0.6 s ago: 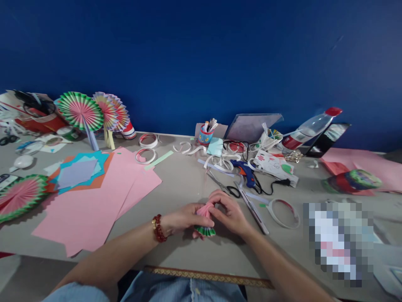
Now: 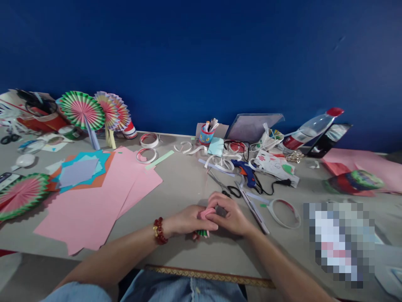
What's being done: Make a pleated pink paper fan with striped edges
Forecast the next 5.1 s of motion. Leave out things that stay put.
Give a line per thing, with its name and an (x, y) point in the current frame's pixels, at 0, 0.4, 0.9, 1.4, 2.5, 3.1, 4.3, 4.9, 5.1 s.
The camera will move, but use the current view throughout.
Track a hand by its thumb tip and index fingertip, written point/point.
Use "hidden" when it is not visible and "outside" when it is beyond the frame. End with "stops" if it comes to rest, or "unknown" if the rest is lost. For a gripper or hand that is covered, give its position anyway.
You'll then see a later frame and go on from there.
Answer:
pleated pink paper fan with green striped edges: (205, 220) (207, 213) (212, 203) (211, 204) (210, 206) (206, 202) (195, 202) (193, 198) (192, 201)
left hand: (217, 227)/(208, 226) (207, 228)/(207, 221) (214, 211)/(210, 200) (209, 209)/(207, 200) (211, 210)/(208, 202) (204, 205)/(208, 198) (184, 209)/(195, 199) (189, 206)/(195, 202) (188, 204)/(194, 196)
right hand: (208, 215)/(208, 214) (210, 212)/(210, 211) (222, 208)/(222, 205) (214, 210)/(211, 204) (211, 212)/(215, 214) (205, 208)/(210, 206) (203, 209)/(195, 202) (203, 206)/(196, 203) (203, 205)/(197, 202)

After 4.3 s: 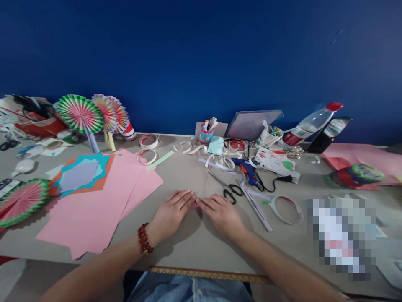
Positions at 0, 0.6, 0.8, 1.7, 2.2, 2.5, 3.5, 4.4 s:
pleated pink paper fan with green striped edges: (197, 202) (195, 199) (193, 201) (196, 218) (198, 223) (196, 213) (201, 226) (197, 212)
left hand: (186, 209)/(196, 199) (191, 206)/(197, 202) (190, 204)/(196, 196) (196, 238)/(198, 210) (196, 246)/(199, 215) (202, 217)/(199, 215) (201, 226)/(202, 230) (198, 227)/(197, 205)
right hand: (205, 209)/(197, 202) (205, 206)/(198, 203) (205, 205)/(198, 202) (207, 213)/(205, 209) (207, 214)/(207, 211) (204, 211)/(204, 213) (202, 233)/(214, 234) (209, 215)/(213, 221)

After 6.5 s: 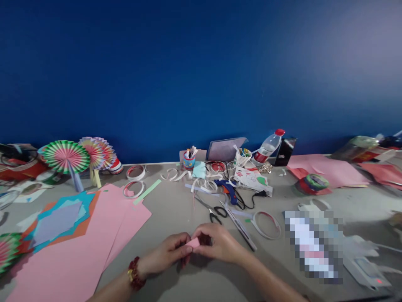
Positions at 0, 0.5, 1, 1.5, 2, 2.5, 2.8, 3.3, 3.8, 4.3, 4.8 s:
pleated pink paper fan with green striped edges: (192, 246) (191, 248) (189, 246) (189, 246) (179, 229) (170, 220) (158, 214) (158, 219) (179, 218) (183, 217) (184, 225)
white card wound with red thread: (243, 175) (243, 175) (243, 175) (271, 158) (187, 211) (176, 204) (166, 199) stops
left hand: (192, 247)/(189, 254) (191, 250)/(188, 254) (190, 245)/(187, 250) (191, 246)/(188, 250) (181, 228)/(182, 231) (175, 216)/(176, 221) (167, 207)/(165, 215) (164, 210)/(165, 214) (180, 213)/(184, 213) (178, 214)/(184, 207) (182, 218)/(186, 217)
right hand: (194, 251)/(194, 244) (191, 257)/(190, 246) (255, 170)/(262, 171) (275, 164)/(279, 166) (194, 210)/(198, 211) (187, 225)/(187, 218) (214, 198)/(213, 196) (197, 210)/(193, 207) (178, 235)/(176, 212) (194, 221)/(187, 212) (198, 213)/(188, 215)

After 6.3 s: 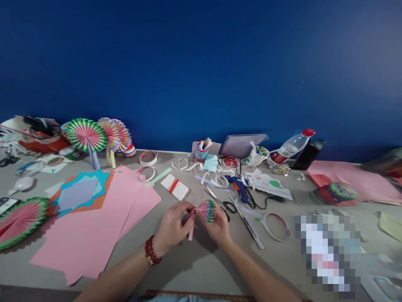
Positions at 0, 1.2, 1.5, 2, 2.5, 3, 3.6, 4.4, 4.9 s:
pleated pink paper fan with green striped edges: (203, 212) (203, 223) (202, 222) (202, 221) (202, 219) (206, 218) (204, 221) (195, 211) (196, 212)
right hand: (198, 214)/(198, 213) (201, 221)/(196, 215) stops

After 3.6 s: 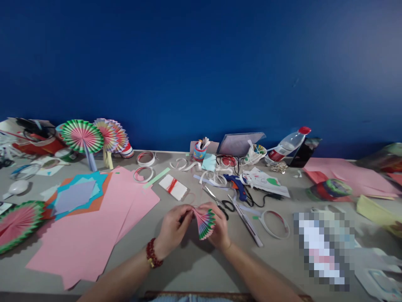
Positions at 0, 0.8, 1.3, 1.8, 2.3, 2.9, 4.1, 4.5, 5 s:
pleated pink paper fan with green striped edges: (203, 221) (193, 211) (194, 211) (202, 212) (179, 203) (182, 207) (183, 207) (167, 206) (158, 185)
left hand: (191, 213)/(195, 213) (195, 209)/(193, 217) (196, 209)/(194, 217) (193, 212)/(195, 220) (184, 202)/(187, 202) (187, 204)/(191, 203) (172, 199)/(174, 204) (152, 198)/(157, 201) (160, 184)/(164, 188)

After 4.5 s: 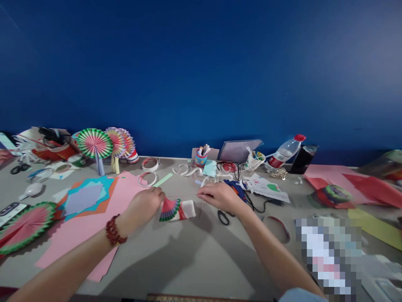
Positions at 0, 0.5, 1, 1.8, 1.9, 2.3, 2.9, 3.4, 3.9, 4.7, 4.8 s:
pleated pink paper fan with green striped edges: (169, 209) (162, 186) (175, 181) (180, 216) (181, 219) (162, 174) (175, 180) (181, 206) (179, 196) (167, 177) (168, 176)
left hand: (155, 201)/(160, 204) (164, 185)/(168, 190) (170, 183)/(169, 191) (172, 201)/(171, 207) (175, 202)/(175, 210) (168, 182)/(169, 187) (170, 183)/(170, 188) (168, 198)/(170, 202) (178, 192)/(180, 196) (173, 184)/(171, 193) (173, 184)/(172, 192)
right hand: (200, 194)/(198, 197) (194, 203)/(194, 209) (190, 218)/(189, 220) (205, 182)/(201, 185) (203, 181)/(202, 186) (192, 201)/(195, 210) (187, 213)/(187, 217) (189, 206)/(188, 209) (191, 194)/(192, 201) (188, 202)/(189, 208) (188, 205)/(187, 210)

